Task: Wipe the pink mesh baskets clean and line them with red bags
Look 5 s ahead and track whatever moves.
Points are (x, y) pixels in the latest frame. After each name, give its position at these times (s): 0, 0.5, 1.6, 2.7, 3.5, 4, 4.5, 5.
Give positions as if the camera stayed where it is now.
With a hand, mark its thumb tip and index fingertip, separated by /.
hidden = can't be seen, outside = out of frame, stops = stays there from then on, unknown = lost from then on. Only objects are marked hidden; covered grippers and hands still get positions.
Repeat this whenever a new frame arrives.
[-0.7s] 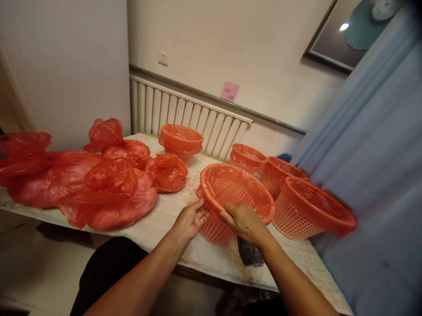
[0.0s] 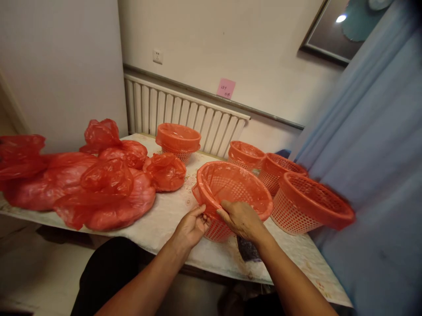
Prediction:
left hand: (207, 207)/(203, 204) (205, 200)/(208, 195) (215, 219)/(211, 212) (211, 208)/(219, 201) (215, 205)/(215, 211) (199, 202)/(197, 197) (216, 208)/(214, 204) (219, 210)/(218, 205)
right hand: (218, 209)/(224, 213) (218, 209)/(224, 213) (218, 209)/(225, 213) (217, 210)/(223, 211) (232, 224)/(241, 224) (225, 212)/(234, 215) (220, 206)/(227, 213) (220, 204)/(226, 214)

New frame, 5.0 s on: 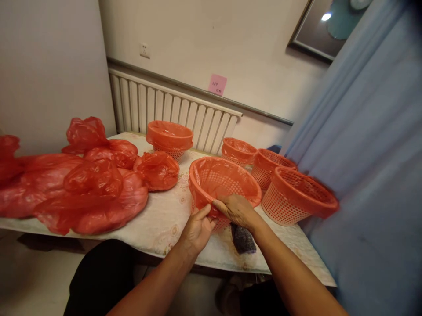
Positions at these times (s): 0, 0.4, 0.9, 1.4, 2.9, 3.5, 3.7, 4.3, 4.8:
left hand: (212, 206)/(211, 201) (209, 218)/(203, 214) (205, 218)/(200, 218) (185, 208)/(186, 203) (198, 201)/(195, 197) (189, 190)/(192, 189) (197, 196)/(199, 193) (211, 201)/(218, 198) (199, 192)/(202, 192)
right hand: (212, 201)/(219, 209) (213, 200)/(220, 209) (213, 200)/(220, 208) (213, 200)/(220, 208) (209, 197)/(214, 205) (209, 197)/(215, 204) (209, 197)/(215, 205) (214, 198)/(213, 201) (221, 209)/(229, 212)

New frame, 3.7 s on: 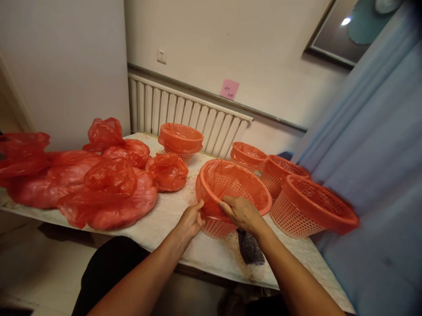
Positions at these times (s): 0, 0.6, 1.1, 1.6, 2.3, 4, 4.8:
left hand: (206, 200)/(209, 196) (222, 206)/(230, 203) (211, 196)/(213, 197) (222, 209)/(214, 214) (196, 207)/(196, 211) (190, 211)/(188, 207) (212, 204)/(211, 206)
right hand: (219, 202)/(225, 210) (225, 203)/(223, 206) (232, 215)/(240, 219) (230, 225)/(237, 220) (234, 223)/(243, 223) (233, 222)/(243, 224) (254, 220)/(253, 215)

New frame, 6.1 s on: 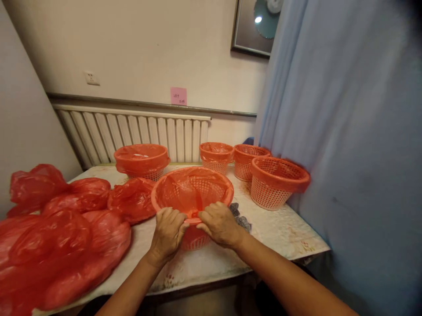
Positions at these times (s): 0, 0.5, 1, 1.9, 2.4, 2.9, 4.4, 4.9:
pink mesh basket: (193, 206) (194, 205) (195, 205) (197, 215) (199, 217) (200, 204) (197, 199) (198, 200)
red liner bag: (193, 193) (194, 192) (194, 193) (197, 214) (199, 215) (199, 190) stops
dark grey cloth: (240, 222) (240, 222) (240, 222) (240, 222) (240, 222) (240, 222) (228, 242) (228, 245)
left hand: (187, 224)/(187, 224) (183, 221)/(188, 214) (181, 212)/(181, 218) (197, 262)/(197, 257) (195, 266)/(195, 261) (194, 218)/(199, 206) (186, 213)/(185, 213) (190, 216)/(189, 216)
right hand: (195, 227)/(203, 220) (193, 223)/(204, 221) (215, 216)/(220, 212) (219, 253)/(226, 248) (223, 267)/(224, 251) (204, 217)/(213, 214) (231, 251)/(220, 246) (226, 229)/(222, 229)

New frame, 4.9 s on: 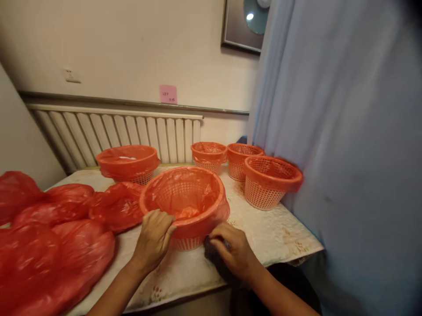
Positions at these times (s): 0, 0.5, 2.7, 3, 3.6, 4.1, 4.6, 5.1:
pink mesh basket: (185, 207) (191, 205) (221, 182) stops
red liner bag: (184, 197) (192, 192) (222, 171) stops
pink mesh basket: (129, 167) (129, 167) (129, 167) (129, 167) (129, 167) (127, 171) (144, 165) hidden
red bag with white contents: (128, 159) (128, 159) (128, 159) (128, 159) (128, 159) (128, 164) (147, 156) hidden
left hand: (175, 225)/(175, 225) (160, 237)/(160, 219) unknown
right hand: (214, 239)/(210, 239) (210, 212)/(207, 214) (229, 192)/(226, 178) (226, 192)/(224, 178) (179, 196)/(176, 195) (138, 169)/(133, 160) (147, 166)/(149, 168) unknown

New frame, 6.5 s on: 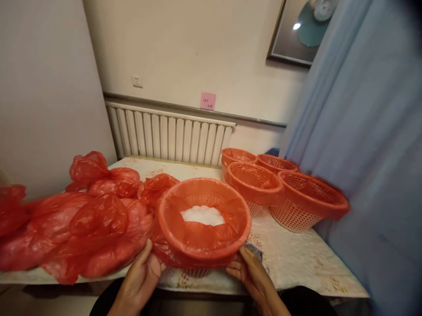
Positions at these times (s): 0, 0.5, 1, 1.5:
red bag with white contents: (202, 221) (204, 222) (206, 218) (205, 213)
left hand: (160, 240)/(161, 225) (164, 245)/(166, 236) (166, 224)/(161, 226) (160, 209)/(157, 204)
right hand: (238, 242)/(233, 248) (243, 244)/(243, 247) (255, 223)/(257, 227) (252, 187)/(253, 191)

